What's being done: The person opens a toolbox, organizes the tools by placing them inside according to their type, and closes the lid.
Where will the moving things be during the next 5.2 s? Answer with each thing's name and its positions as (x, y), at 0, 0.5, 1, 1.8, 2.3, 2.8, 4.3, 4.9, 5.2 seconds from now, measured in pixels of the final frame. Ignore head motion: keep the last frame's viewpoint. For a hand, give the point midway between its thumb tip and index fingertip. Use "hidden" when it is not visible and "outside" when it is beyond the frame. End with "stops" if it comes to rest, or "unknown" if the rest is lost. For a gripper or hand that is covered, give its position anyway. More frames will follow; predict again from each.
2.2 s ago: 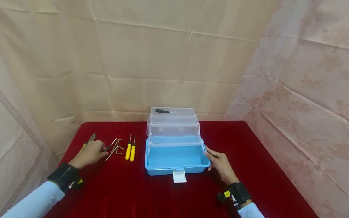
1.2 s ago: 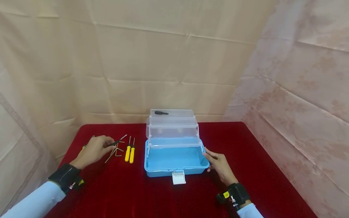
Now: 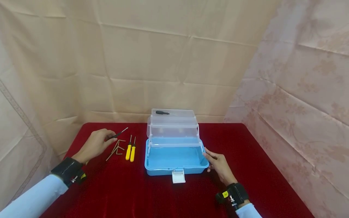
black-handled screwdriver: (118, 134) (119, 134) (120, 133) (121, 130) (122, 129) (124, 126) (127, 121) (130, 120) (131, 120)
left hand: (116, 140) (117, 140) (118, 138) (119, 136) (120, 134) (122, 132) (126, 126) (129, 124) (131, 124)

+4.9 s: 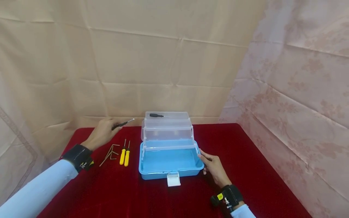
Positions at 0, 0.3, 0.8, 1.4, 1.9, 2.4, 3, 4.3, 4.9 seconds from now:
black-handled screwdriver: (123, 124) (125, 123) (127, 122) (129, 121) (129, 120) (133, 118) (138, 117) (147, 115) (152, 114)
left hand: (123, 128) (124, 127) (126, 126) (128, 123) (129, 122) (132, 121) (136, 120) (146, 116) (149, 116)

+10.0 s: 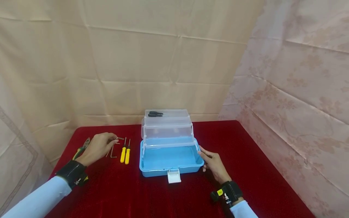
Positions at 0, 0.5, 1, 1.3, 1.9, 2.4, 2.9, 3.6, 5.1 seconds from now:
long brass-colored hex key: (117, 138) (118, 135) (121, 132) (124, 131) (125, 130) (125, 129) (125, 129) (123, 129) (138, 121)
left hand: (118, 141) (119, 139) (122, 136) (125, 134) (126, 133) (127, 132) (127, 133) (125, 132) (141, 122)

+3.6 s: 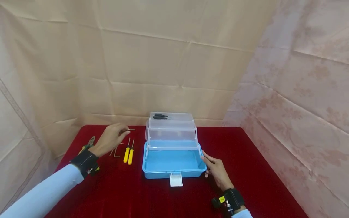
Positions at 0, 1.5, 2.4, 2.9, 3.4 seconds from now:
long brass-colored hex key: (129, 130) (144, 123) (149, 120) (156, 121) (160, 120)
left hand: (130, 133) (146, 123) (150, 122) (156, 123) (159, 122)

